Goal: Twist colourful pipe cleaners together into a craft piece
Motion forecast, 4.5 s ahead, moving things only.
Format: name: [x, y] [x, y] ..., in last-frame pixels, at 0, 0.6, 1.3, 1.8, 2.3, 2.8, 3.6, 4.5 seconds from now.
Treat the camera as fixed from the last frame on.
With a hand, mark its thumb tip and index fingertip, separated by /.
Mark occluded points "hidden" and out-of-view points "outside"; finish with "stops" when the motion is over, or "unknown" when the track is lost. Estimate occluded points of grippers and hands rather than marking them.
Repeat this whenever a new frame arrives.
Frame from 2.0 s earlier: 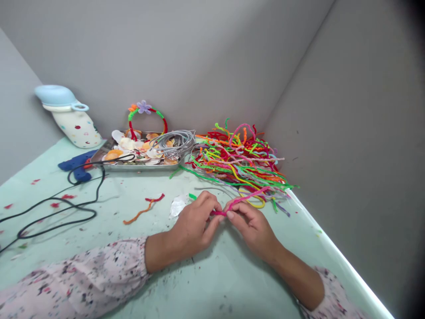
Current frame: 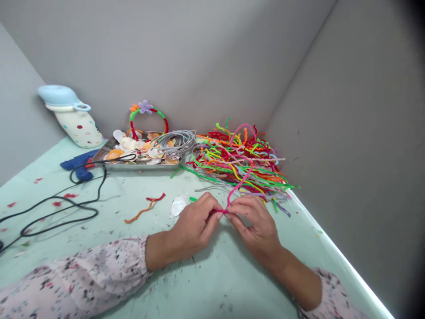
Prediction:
pink pipe cleaner twisted on a green-tipped wire band: [226, 209] [223, 210] [224, 213] [226, 215] [219, 204] [219, 205] [216, 207] [214, 201]
left hand: [220, 214]/[222, 216] [219, 216]/[222, 217] [220, 218]/[226, 218] [220, 218]/[227, 217] [215, 206]/[219, 207] [217, 207]/[222, 208] [210, 200]/[214, 203] [209, 198]/[212, 197]
right hand: [230, 214]/[227, 210] [230, 213]/[226, 211] [232, 215]/[227, 213] [234, 216]/[229, 215] [240, 210]/[239, 205] [226, 221]/[224, 205] [254, 198]/[240, 198] [219, 200]/[215, 196]

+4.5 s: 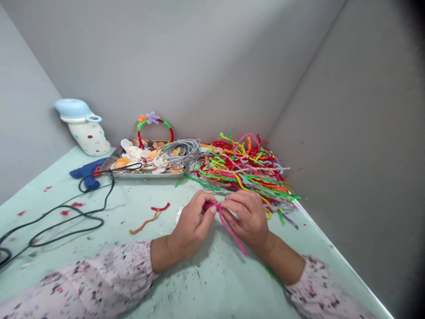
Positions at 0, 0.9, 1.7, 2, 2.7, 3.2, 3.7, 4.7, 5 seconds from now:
right hand: [224, 209]/[220, 204] [224, 208]/[223, 206] [223, 204]/[224, 209] [223, 204]/[224, 211] [225, 203]/[226, 211] [221, 206]/[222, 203] [222, 208]/[222, 205] [224, 211]/[222, 210] [224, 211]/[223, 213]

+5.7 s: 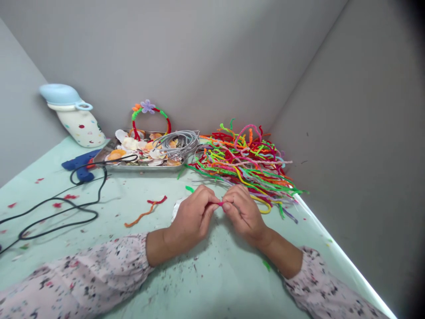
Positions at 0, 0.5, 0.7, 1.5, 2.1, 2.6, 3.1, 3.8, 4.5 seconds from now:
right hand: [225, 204]/[223, 209] [227, 202]/[225, 211] [228, 203]/[224, 211] [225, 201]/[220, 202] [227, 201]/[221, 199] [221, 204]/[218, 201] [221, 205]/[218, 201] [220, 207]/[218, 203] [218, 207]/[221, 207]

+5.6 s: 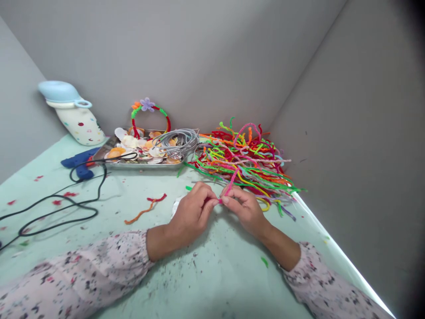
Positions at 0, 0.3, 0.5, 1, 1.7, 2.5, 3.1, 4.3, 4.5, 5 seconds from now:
left hand: [216, 199]/[216, 203] [215, 199]/[217, 203] [217, 202]/[217, 203] [217, 206]/[217, 202] [214, 201]/[219, 194] [215, 197]/[217, 197] stops
right hand: [223, 198]/[226, 207] [224, 196]/[224, 207] [226, 194]/[225, 205] [224, 194]/[229, 208] [230, 189]/[232, 201] [225, 196]/[227, 193] [221, 197]/[223, 194] stops

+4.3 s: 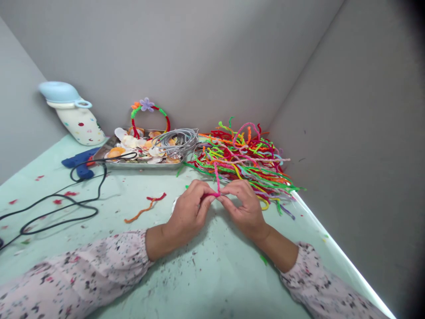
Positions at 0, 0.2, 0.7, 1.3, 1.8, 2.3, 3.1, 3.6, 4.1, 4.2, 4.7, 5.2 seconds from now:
pink pipe cleaner twisted on a green-tipped wire band: [218, 193] [218, 193] [218, 194] [217, 195] [218, 196] [218, 198] [220, 201] [219, 199] [218, 204] [218, 204] [217, 199] [217, 199]
right hand: [220, 197]/[219, 193] [220, 197]/[219, 193] [220, 198]/[219, 193] [221, 198]/[219, 195] [222, 199]/[219, 196] [225, 197]/[220, 200] [226, 197]/[221, 205] [223, 195]/[220, 201] [222, 198]/[219, 197] stops

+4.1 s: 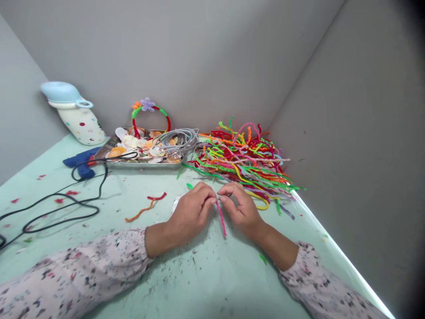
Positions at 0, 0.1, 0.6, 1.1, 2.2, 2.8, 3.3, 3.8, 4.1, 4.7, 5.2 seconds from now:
pink pipe cleaner twisted on a green-tipped wire band: [218, 203] [218, 203] [217, 198] [217, 198] [220, 197] [220, 197] [220, 196] [221, 197] [219, 194] stops
right hand: [222, 197]/[219, 196] [222, 196]/[219, 196] [224, 198]/[222, 194] [219, 198]/[219, 195] [219, 200]/[221, 200] [218, 201]/[222, 205] [220, 198]/[220, 203] [220, 197]/[224, 206] [219, 197]/[220, 197] [219, 196]/[221, 194] [219, 198]/[218, 196]

